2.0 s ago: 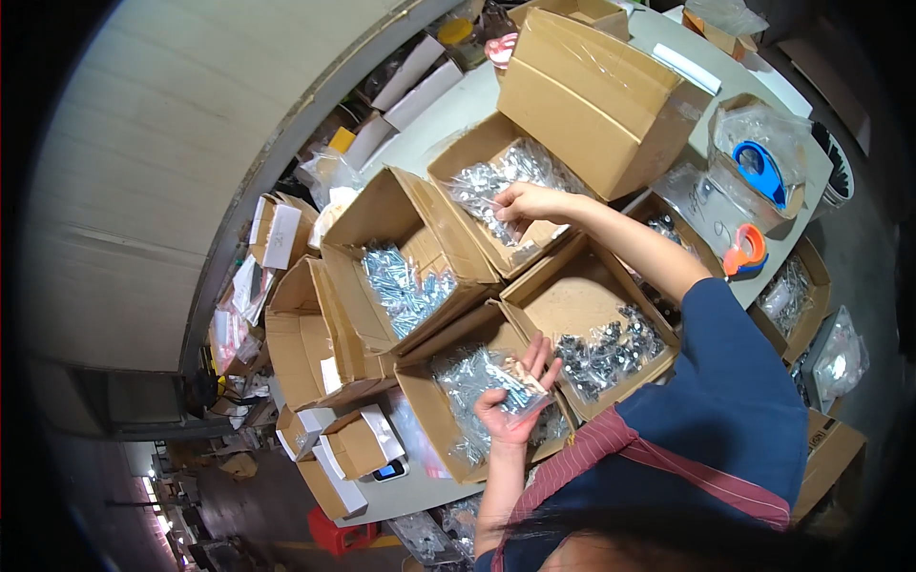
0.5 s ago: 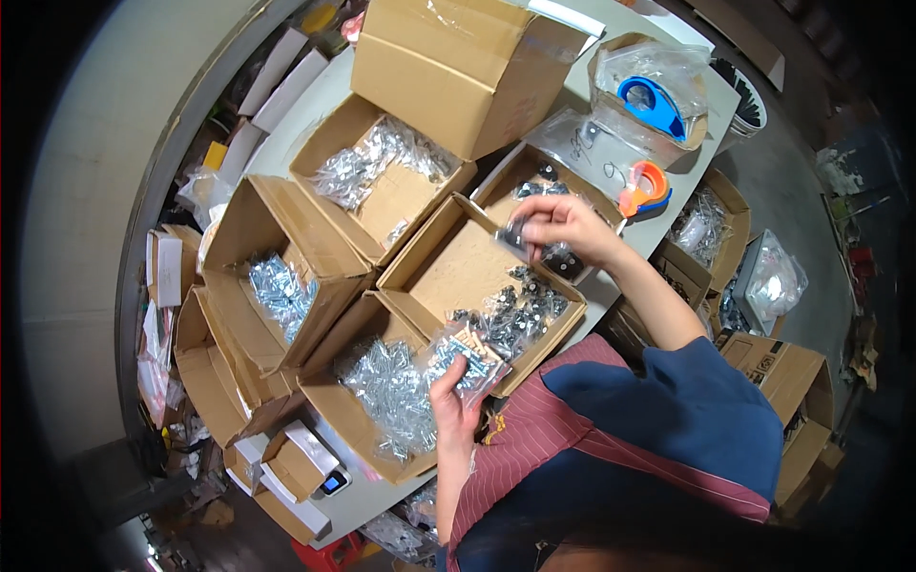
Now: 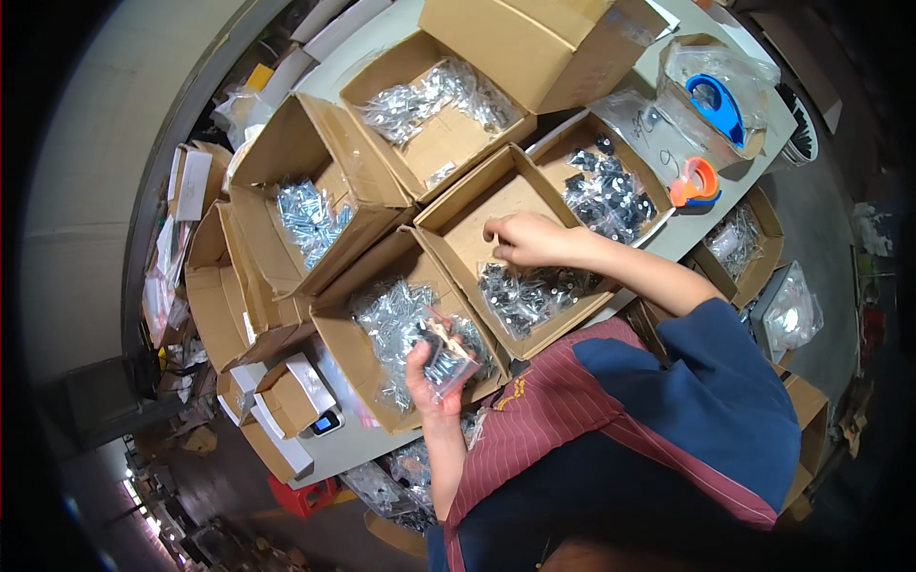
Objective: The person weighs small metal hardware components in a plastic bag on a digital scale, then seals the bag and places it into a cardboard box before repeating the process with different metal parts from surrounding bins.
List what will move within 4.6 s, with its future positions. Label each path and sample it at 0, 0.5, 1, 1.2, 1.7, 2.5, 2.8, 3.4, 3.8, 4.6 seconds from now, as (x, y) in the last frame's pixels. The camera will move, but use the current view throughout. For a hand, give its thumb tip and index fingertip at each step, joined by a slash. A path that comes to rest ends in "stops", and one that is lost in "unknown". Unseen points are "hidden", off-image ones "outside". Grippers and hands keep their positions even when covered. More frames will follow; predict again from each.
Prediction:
small bag of wooden dowels: (452, 345) (453, 356) (441, 383) (429, 408) hidden hidden (295, 421) (293, 410) stops
small bag of blue-tinted bolts: (445, 368) (451, 380) (447, 401) (433, 423) (425, 444) (345, 429) (292, 405) (299, 388) stops
small bag of silver screws: hidden hidden hidden hidden (398, 426) (322, 403) (289, 389) stops
small bag of black parts: (428, 337) (432, 355) (423, 385) (410, 411) (403, 437) hidden hidden hidden hidden hidden
small bag of shiny metal fittings: hidden (506, 256) hidden hidden hidden hidden hidden (294, 418) stops
clear zip bag: hidden hidden hidden hidden hidden hidden hidden (362, 375) (356, 395) (376, 458)
left hand: (425, 345)/(438, 320) (422, 366)/(436, 333) (415, 394)/(421, 368) (401, 420)/(404, 395) (391, 443)/(397, 420) (314, 430)/(320, 416) (272, 418)/(280, 406) (362, 368)/(356, 368) (363, 399)/(365, 401) (372, 462)/(370, 460)
right hand: (494, 256)/(492, 242) (505, 250)/(501, 255) (422, 305)/(416, 303) (435, 290)/(433, 282) (438, 280)/(438, 274) (394, 381)/(401, 382) (440, 324)/(438, 317) (442, 314)/(439, 307) (419, 363)/(410, 345) (387, 448)/(393, 438)

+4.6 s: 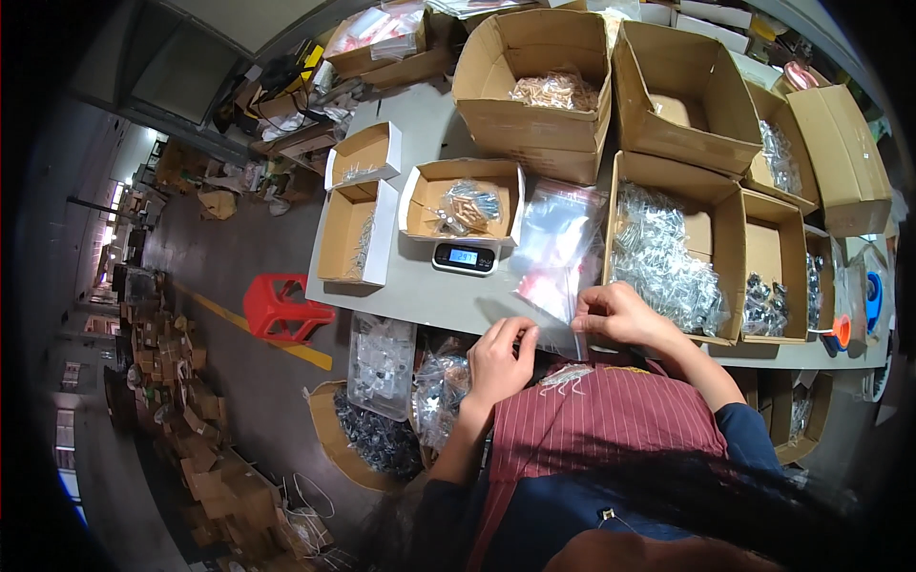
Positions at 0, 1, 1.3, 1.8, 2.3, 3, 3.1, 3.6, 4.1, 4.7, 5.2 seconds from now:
small bag of blue-tinted bolts: (484, 204) (484, 204) (484, 204) (484, 204) (484, 204) (484, 204) (484, 204) (487, 205) (465, 199) (465, 262) (470, 274)
clear zip bag: (544, 329) (504, 301) (477, 313) (430, 313) (459, 284) (456, 305) (459, 301) (474, 282) (474, 283) (483, 305) (496, 314)
left hand: (536, 329)/(531, 327) (487, 323)/(481, 328) (483, 336)/(470, 322) (421, 328)/(414, 333) (445, 292)/(442, 293) (448, 303)/(449, 299) (448, 301)/(451, 299) (453, 290)/(458, 290) (456, 289)/(462, 292) (473, 297)/(468, 293) (483, 304)/(479, 303)
right hand: (576, 326)/(586, 322) (550, 316)/(546, 291) (508, 318)/(486, 295) (487, 218)/(500, 211) (484, 219)/(490, 210) (478, 294)/(461, 287) (480, 310)/(463, 302) (509, 201)/(502, 183) (489, 188)/(493, 182) (500, 255)/(513, 252) (499, 268)/(510, 266)

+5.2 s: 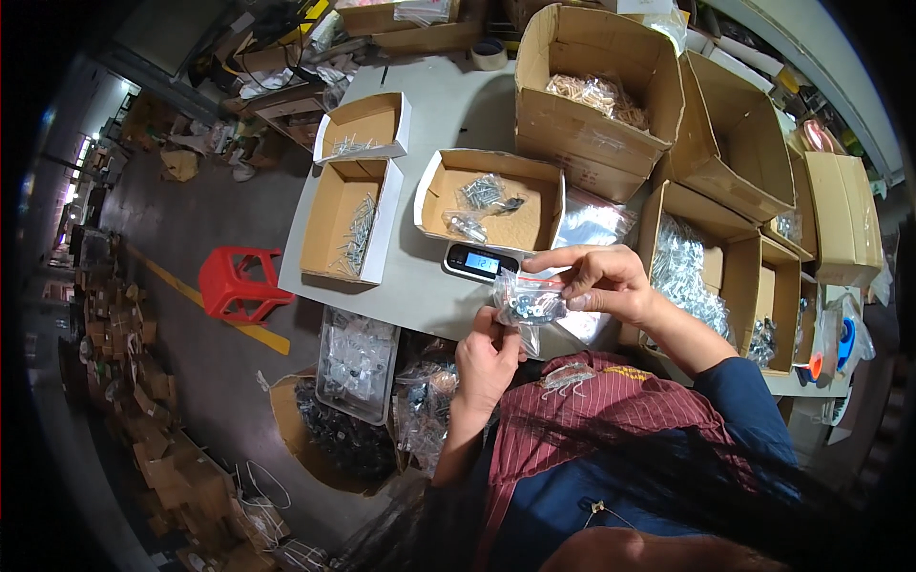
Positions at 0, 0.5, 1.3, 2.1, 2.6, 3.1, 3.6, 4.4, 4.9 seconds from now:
small bag of blue-tinted bolts: (530, 302) (534, 294) (605, 251) (558, 295) (535, 293) (526, 309) (506, 290) (473, 320) (481, 324)
clear zip bag: (527, 336) (525, 338) (511, 318) (509, 318) (536, 337) (539, 332) (503, 334) (459, 326) (481, 325)
left hand: (514, 324)/(507, 322) (509, 328)/(505, 325) (497, 324)/(494, 326) (496, 328)/(493, 330) (512, 326)/(519, 328) (519, 323)/(523, 331) (479, 326)/(485, 336) (423, 338)/(427, 351) (453, 304)/(452, 300)
right hand: (574, 302)/(583, 301) (565, 270)/(573, 268) (588, 208)/(583, 219) (550, 249)/(551, 255) (555, 244)/(543, 255) (534, 294)/(538, 299) (530, 264)/(525, 269) (517, 329)/(500, 315) (506, 252)/(484, 233)

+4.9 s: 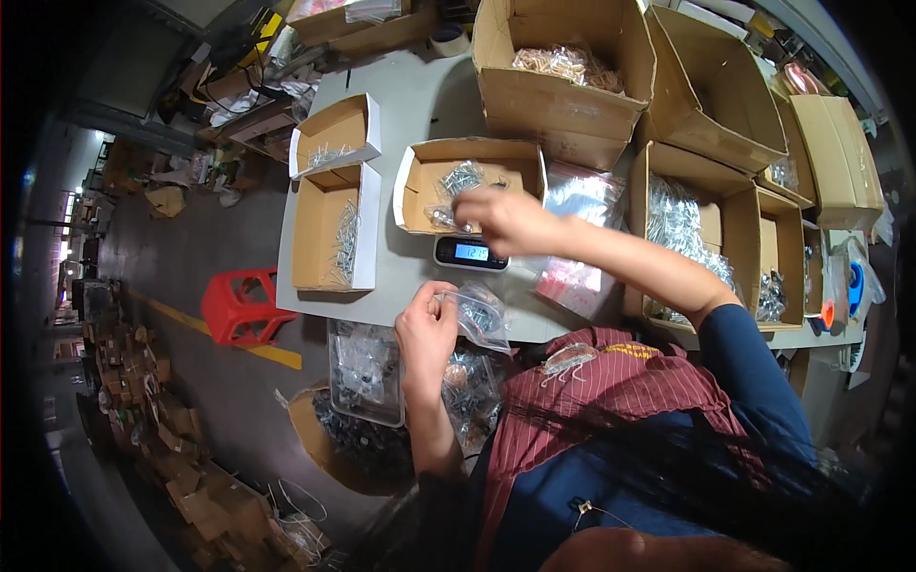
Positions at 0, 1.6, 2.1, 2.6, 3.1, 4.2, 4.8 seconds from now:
small bag of silver screws: (461, 179) (456, 184) (480, 270) (483, 289) hidden hidden hidden
small bag of shiny metal fittings: (445, 217) (445, 217) (445, 217) (445, 217) (445, 217) (449, 213) (460, 236)
clear zip bag: (478, 316) (479, 311) (500, 300) (488, 300) (485, 307) (511, 307) (506, 301)
left hand: (447, 299)/(446, 295) (455, 293)/(457, 274) (458, 279)/(461, 255) (449, 283)/(444, 258) (471, 303)/(464, 275) (468, 302)/(460, 296) (467, 300)/(465, 298)
right hand: (493, 238)/(467, 223) (466, 185)/(471, 177) (503, 260)/(505, 274) (507, 282)/(497, 287) (505, 306)/(512, 290) (457, 220)/(455, 211) (470, 242)/(444, 232)

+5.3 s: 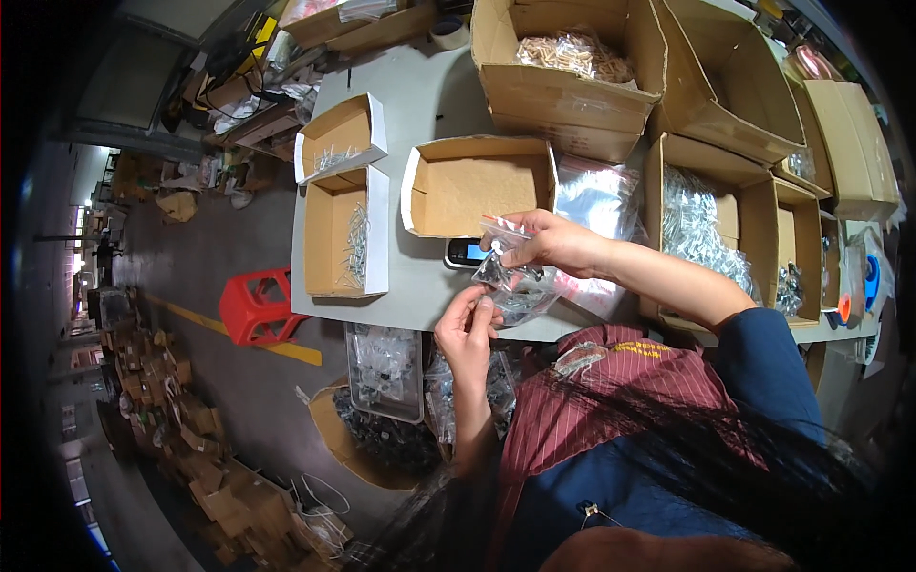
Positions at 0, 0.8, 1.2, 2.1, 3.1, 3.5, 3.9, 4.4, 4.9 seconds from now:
small bag of shiny metal fittings: (495, 263) (497, 295) (492, 301) (509, 288) (562, 303) (552, 307) stops
clear zip bag: (524, 297) (512, 307) (509, 307) (519, 303) (584, 321) (573, 321) stops
left hand: (484, 299)/(481, 288) (468, 299)/(476, 300) (458, 305)/(467, 306) (474, 288)/(481, 287) (551, 304)/(548, 292) (554, 313)/(540, 295) (550, 322)/(545, 292) (549, 322)/(542, 293) (539, 319)/(536, 286)
right hand: (504, 260)/(485, 245) (508, 290)/(492, 280) (527, 308)/(515, 290) (544, 304)/(546, 281) (588, 302)/(574, 302) (581, 316)/(571, 305) (576, 310)/(574, 305) stops

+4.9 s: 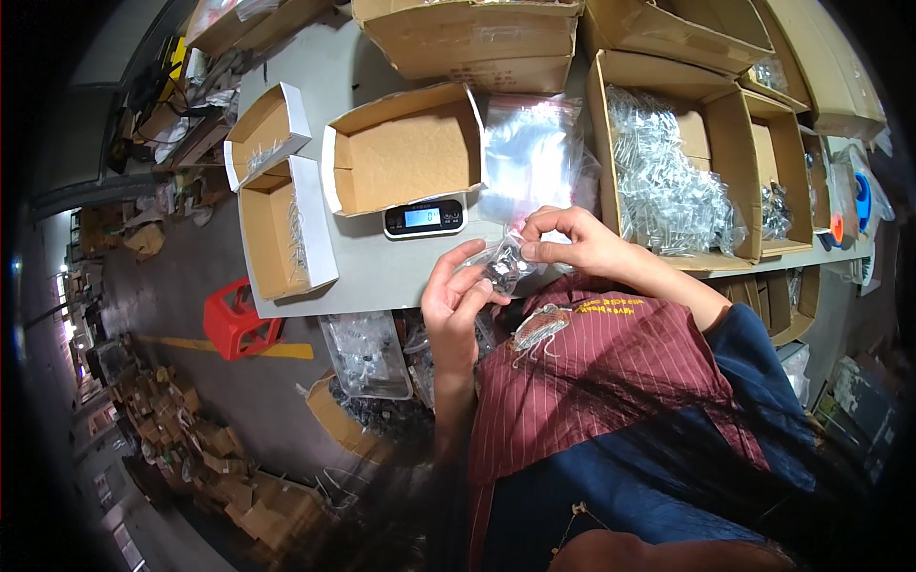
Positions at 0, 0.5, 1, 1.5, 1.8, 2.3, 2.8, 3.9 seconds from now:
small bag of shiny metal fittings: (505, 265) (467, 256) hidden hidden hidden hidden hidden hidden
clear zip bag: (524, 279) (495, 270) (508, 271) (498, 274) (489, 276) (481, 290) (457, 323) (413, 443)
left hand: (487, 281)/(479, 245) (459, 270)/(447, 244) (482, 284)/(496, 276) (458, 290)/(453, 277) (455, 282)/(451, 272) (466, 288)/(462, 284) (457, 336)/(454, 337) (389, 484)/(382, 483)
right hand: (528, 257)/(526, 254) (548, 267)/(536, 268) (562, 283)/(550, 277) (545, 285)/(525, 263) (520, 273)/(513, 261) (496, 285)/(481, 274) (485, 319)/(471, 313) (437, 400)/(420, 400)

